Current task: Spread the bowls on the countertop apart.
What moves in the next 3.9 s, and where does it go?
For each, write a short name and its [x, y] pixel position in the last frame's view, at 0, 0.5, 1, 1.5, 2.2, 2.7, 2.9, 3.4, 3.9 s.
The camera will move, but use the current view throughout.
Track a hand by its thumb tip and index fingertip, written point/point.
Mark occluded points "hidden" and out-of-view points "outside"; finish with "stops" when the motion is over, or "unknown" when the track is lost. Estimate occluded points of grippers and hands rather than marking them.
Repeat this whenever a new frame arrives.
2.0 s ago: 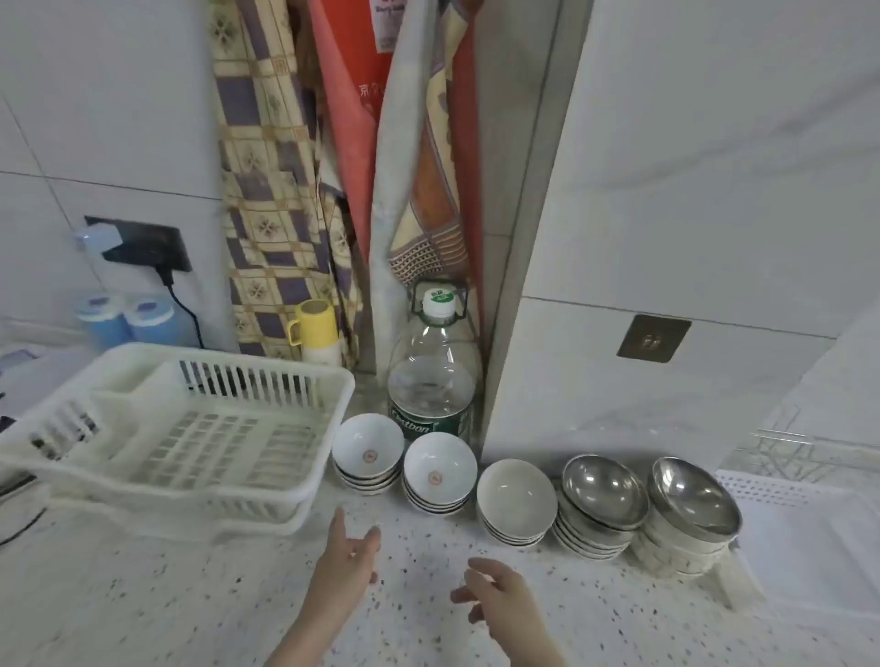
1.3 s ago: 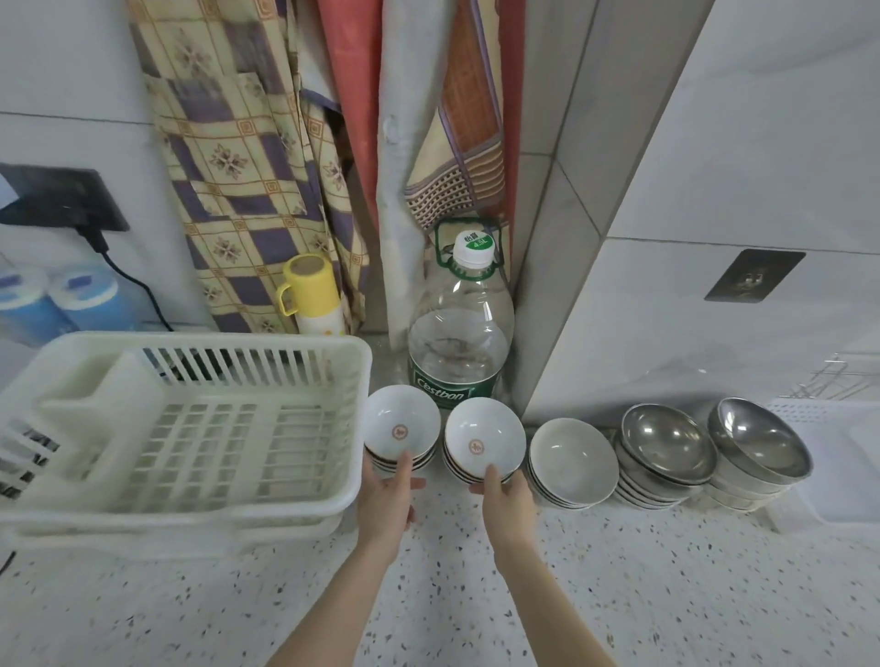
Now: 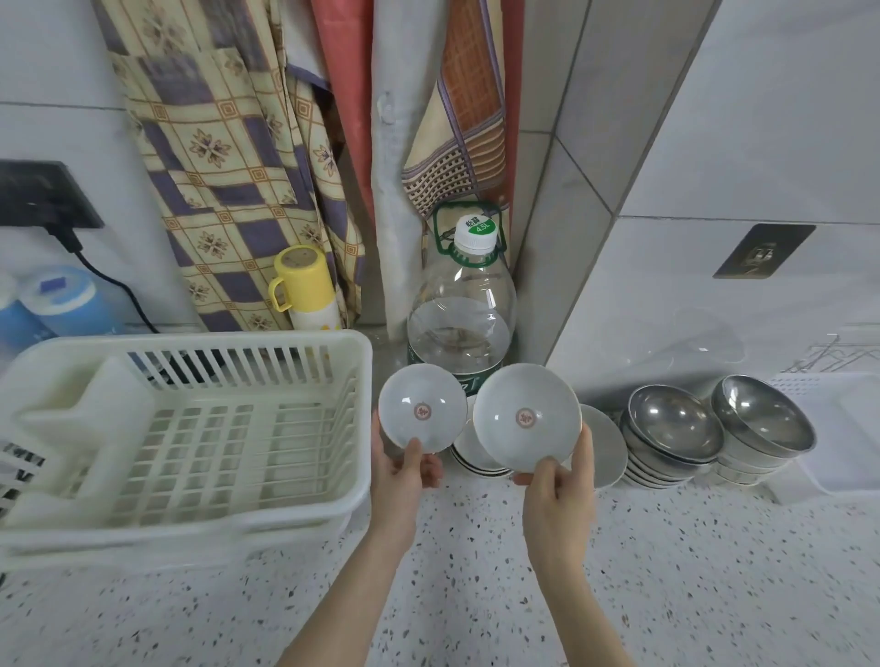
white bowl with red emblem: [422, 408] [437, 495] [406, 533] [407, 526] [406, 526] [405, 526] stops
white bowl with red emblem: [527, 417] [563, 505] [508, 539] [503, 527] [499, 531] stops
left hand: [416, 439]/[389, 399] [427, 534]/[397, 482] [393, 569]/[368, 517] [399, 561]/[373, 511] [400, 557]/[372, 513] [406, 558]/[366, 517] [403, 560]/[369, 524] [401, 564]/[374, 529] [399, 563]/[379, 530]
right hand: [549, 463]/[567, 411] [578, 561]/[600, 504] [529, 587]/[542, 534] [525, 576]/[536, 523] [508, 571]/[526, 529] [502, 575]/[520, 536] [497, 575]/[521, 539] stops

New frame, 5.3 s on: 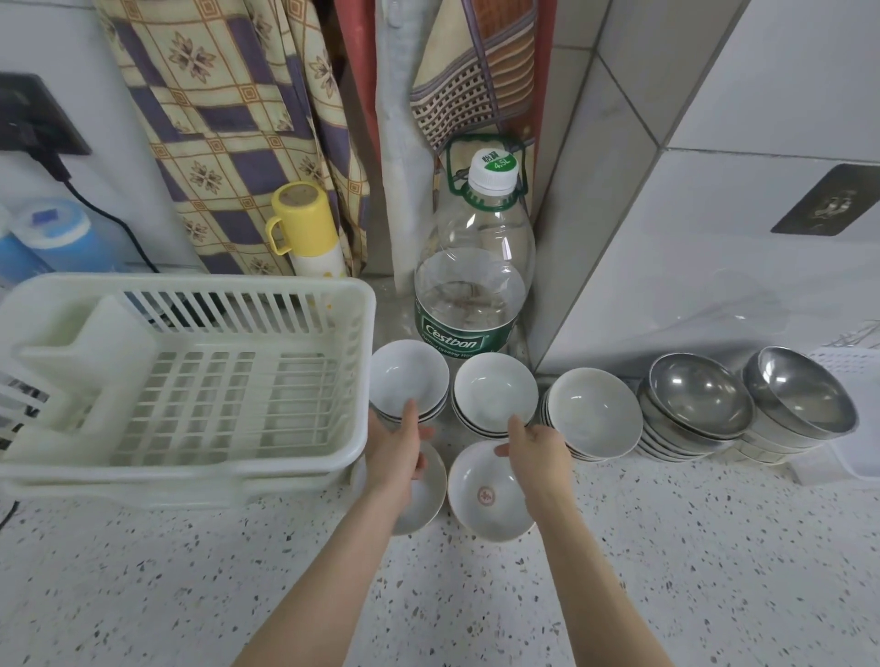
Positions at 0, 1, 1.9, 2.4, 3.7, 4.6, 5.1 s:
lavender-white bowl: [408, 377] [409, 379] [435, 402] [422, 552] [165, 560] [178, 537] [172, 540]
greenish-white bowl: [495, 391] [494, 391] [561, 411] [578, 544] [296, 553] [286, 546] [285, 544]
left hand: [409, 399]/[398, 409] [401, 410]/[416, 400] [433, 446]/[412, 395] [414, 616]/[385, 544] [132, 611]/[129, 547] [146, 577]/[146, 527] [147, 573]/[143, 531]
right hand: [516, 418]/[503, 443] [518, 417]/[512, 415] [589, 460]/[583, 418] [617, 594]/[600, 546] [318, 601]/[333, 552] [309, 578]/[331, 542] [311, 568]/[338, 535]

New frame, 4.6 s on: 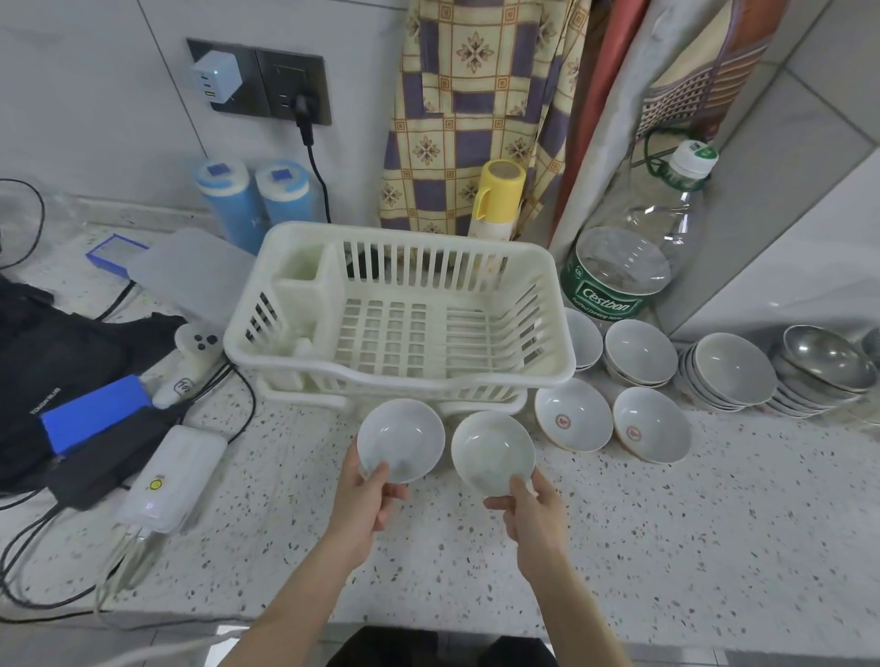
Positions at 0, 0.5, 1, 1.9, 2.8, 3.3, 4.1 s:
left hand: [384, 466]/[373, 431] [388, 462]/[376, 432] [388, 474]/[379, 436] [396, 482]/[375, 444] [497, 448]/[514, 460] [602, 367]/[588, 370] [567, 365]/[569, 349]
right hand: [515, 477]/[520, 455] [515, 470]/[523, 451] [506, 490]/[523, 461] [507, 491]/[523, 460] [602, 474]/[592, 474] [692, 390]/[682, 400] [653, 375]/[651, 384]

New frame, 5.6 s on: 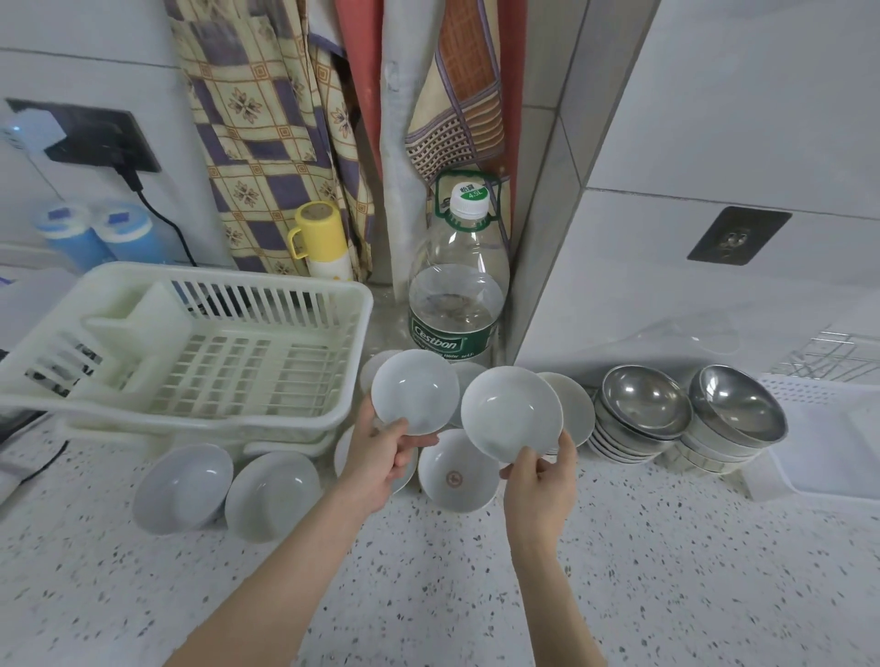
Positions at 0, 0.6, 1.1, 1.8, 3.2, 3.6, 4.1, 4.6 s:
bluish-white bowl: [415, 392] [373, 525] [348, 568] [344, 557] stops
plain white bowl: [512, 414] [514, 526] [473, 583] [457, 571] stops
left hand: [405, 426]/[395, 380] [348, 566]/[353, 499] [322, 613]/[329, 543] [327, 597]/[327, 538] [339, 582]/[331, 537] [334, 599]/[328, 535] [338, 602]/[315, 529] [340, 563]/[337, 541]
right hand: [530, 452]/[551, 422] [527, 580]/[553, 542] [493, 635]/[516, 593] [477, 627]/[494, 578] [460, 610]/[490, 575] [452, 617]/[488, 574] [443, 625]/[481, 569] [508, 564]/[500, 568]

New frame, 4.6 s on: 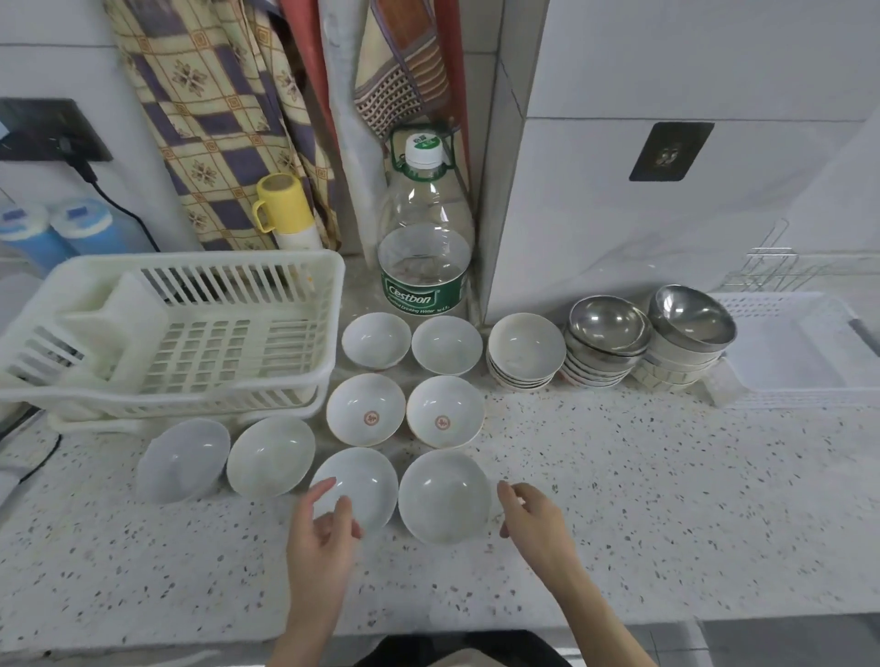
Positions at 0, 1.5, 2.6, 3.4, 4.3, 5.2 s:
cream bowl: [527, 347] [511, 338] [454, 367] [441, 417] [446, 433] [485, 455]
small white bowl: hidden [548, 351] [530, 338] [540, 435] [534, 426] [540, 423]
left hand: [346, 498]/[341, 479] [492, 367]/[478, 336] [449, 402]/[431, 377] [426, 454]/[421, 421] [428, 468]/[421, 436] [462, 487]/[452, 444]
right hand: [501, 480]/[495, 488] [559, 371]/[555, 402] [552, 371]/[544, 386] [561, 470]/[555, 492] [558, 457]/[545, 472] [564, 443]/[548, 472]

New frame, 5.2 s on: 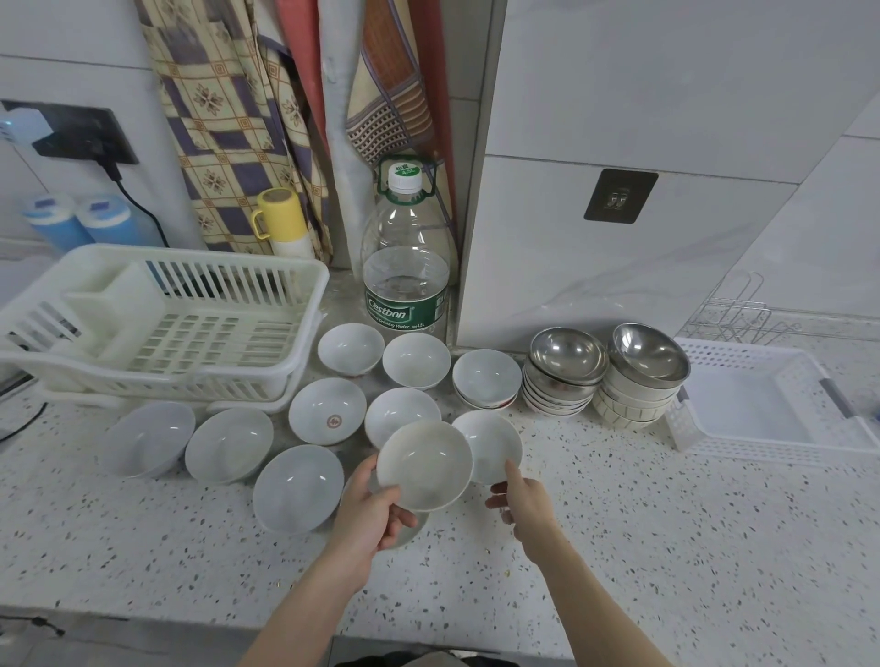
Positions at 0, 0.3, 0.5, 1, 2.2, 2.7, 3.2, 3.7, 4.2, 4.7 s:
cream bowl: [425, 465] [466, 486] [478, 504] [482, 533] stops
white bowl with red flowers: [487, 377] [487, 377] [487, 377] [487, 377] [487, 377] [487, 377] [486, 376] [486, 373] [483, 352] [466, 390]
stainless steel bowl: [568, 356] [568, 356] [568, 356] [568, 356] [568, 356] [568, 356] [567, 355] [567, 351] [577, 335] [601, 429]
left hand: [397, 492]/[394, 450] [429, 500]/[436, 459] [444, 508]/[449, 473] [491, 587]/[463, 485] [452, 441]/[446, 440] [458, 383]/[456, 404] [454, 390]/[460, 401] [454, 377]/[451, 388] [444, 354]/[443, 369] [425, 404]/[434, 414]
right hand: [509, 465]/[491, 493] [535, 482]/[506, 493] [509, 519]/[500, 518] [512, 552]/[504, 544] [558, 471]/[553, 483] [607, 369]/[586, 394] [608, 376]/[600, 397] [612, 360]/[605, 378] [620, 353]/[612, 378] [631, 473]/[611, 469]

